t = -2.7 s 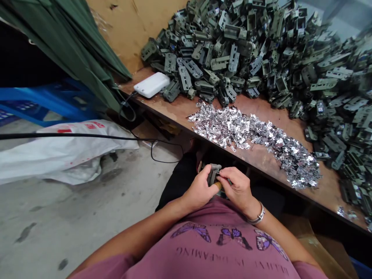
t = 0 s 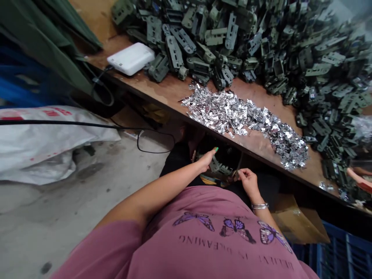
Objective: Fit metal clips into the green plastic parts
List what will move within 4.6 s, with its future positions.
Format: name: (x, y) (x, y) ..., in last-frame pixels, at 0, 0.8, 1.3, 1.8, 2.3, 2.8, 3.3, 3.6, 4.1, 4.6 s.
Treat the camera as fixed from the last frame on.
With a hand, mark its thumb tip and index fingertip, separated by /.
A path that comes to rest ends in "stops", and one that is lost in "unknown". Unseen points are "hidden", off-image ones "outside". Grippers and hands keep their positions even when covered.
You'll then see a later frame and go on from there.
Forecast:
green plastic part: hidden hidden (273, 80) (267, 79) (213, 156) (215, 174) (220, 176) (222, 171) (232, 160) (229, 170)
small metal clip: hidden hidden hidden hidden hidden hidden hidden (261, 144) (254, 152) (242, 166)
right hand: (238, 170)/(238, 174) (253, 138)/(249, 142) (266, 89)/(266, 85) (269, 79)/(270, 78) (229, 171)/(222, 162) unknown

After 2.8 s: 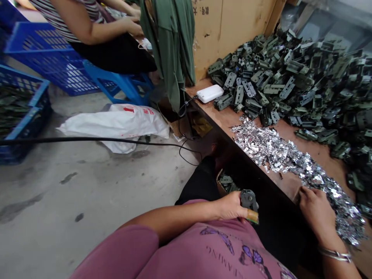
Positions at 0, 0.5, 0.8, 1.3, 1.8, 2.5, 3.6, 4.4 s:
green plastic part: (249, 201) (253, 206) (256, 201) (269, 195) (264, 203) (258, 204) (255, 196) (257, 193)
small metal clip: hidden hidden (299, 190) (293, 195) (279, 206) (269, 207) hidden hidden
left hand: (261, 222)/(257, 211) (266, 219)/(258, 216) (269, 215)/(259, 209) (278, 208)/(271, 196) (269, 212)/(271, 197) (264, 216)/(264, 202) (266, 194)/(264, 191) (265, 202)/(263, 192)

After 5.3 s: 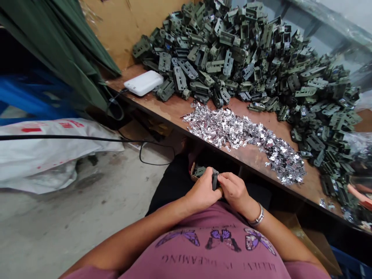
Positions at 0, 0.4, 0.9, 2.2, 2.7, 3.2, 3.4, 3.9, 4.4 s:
green plastic part: (214, 180) (215, 191) (217, 186) (202, 189) (195, 176) hidden hidden hidden hidden
small cardboard box of green parts: (201, 172) (201, 172) (201, 172) (201, 172) (201, 172) (201, 172) (201, 172) (183, 205) (185, 182)
left hand: (219, 188)/(215, 180) (224, 193)/(219, 182) (222, 196)/(218, 183) (206, 172)/(210, 170) (203, 160)/(204, 167) (197, 162)/(196, 161) (180, 178)/(178, 171) (187, 193)/(186, 192) (186, 186)/(187, 183)
right hand: (222, 182)/(215, 179) (225, 181)/(222, 183) (223, 187)/(217, 184) (225, 184)/(225, 184) (224, 182)/(224, 183) (223, 183)/(224, 183) (223, 184)/(224, 184) (221, 194)/(223, 192) (219, 184)/(222, 185)

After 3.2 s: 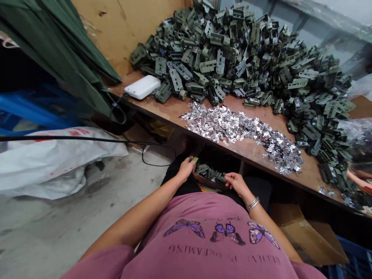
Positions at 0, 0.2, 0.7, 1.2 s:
small cardboard box of green parts: (212, 175) (212, 175) (197, 186) (197, 175)
left hand: (198, 158)/(196, 158) (181, 174)/(179, 168) (189, 187)/(188, 186) (188, 181)/(189, 179)
right hand: (223, 177)/(225, 177) (223, 178)/(224, 178) (222, 187)/(224, 185) (220, 178)/(223, 179)

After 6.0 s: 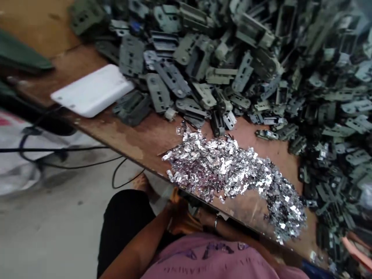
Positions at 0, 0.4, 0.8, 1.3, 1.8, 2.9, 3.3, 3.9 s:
green plastic part: (267, 135) (267, 135) (267, 135) (267, 135) (266, 134) (230, 224) (234, 224) (238, 237)
small metal clip: hidden hidden hidden hidden hidden (262, 200) (255, 212) (258, 243)

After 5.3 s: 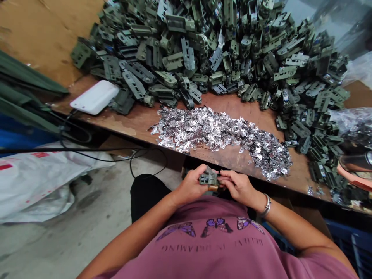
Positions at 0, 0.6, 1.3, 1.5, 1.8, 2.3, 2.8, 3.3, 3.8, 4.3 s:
green plastic part: (209, 179) (206, 178) (203, 177) (213, 172) (211, 170) (209, 174) (208, 176) (209, 176) (208, 183) (190, 189)
small metal clip: hidden hidden (229, 151) (220, 162) (217, 165) (215, 169) (215, 169) (215, 171) hidden hidden
left hand: (216, 186)/(214, 177) (209, 188)/(211, 170) (213, 164)/(211, 163) (223, 173)/(219, 165) (217, 176)/(212, 170) (217, 179)/(211, 173) (217, 181)/(210, 175) (214, 182)/(208, 176) (217, 188)/(210, 179) (192, 169)/(196, 176)
right hand: (224, 182)/(219, 177) (217, 171)/(213, 163) (228, 154)/(228, 155) (223, 164)/(225, 162) (218, 167)/(216, 169) (217, 172)/(214, 173) (218, 174)/(214, 175) (217, 175)/(212, 175) (218, 182)/(214, 177) (231, 180)/(228, 178)

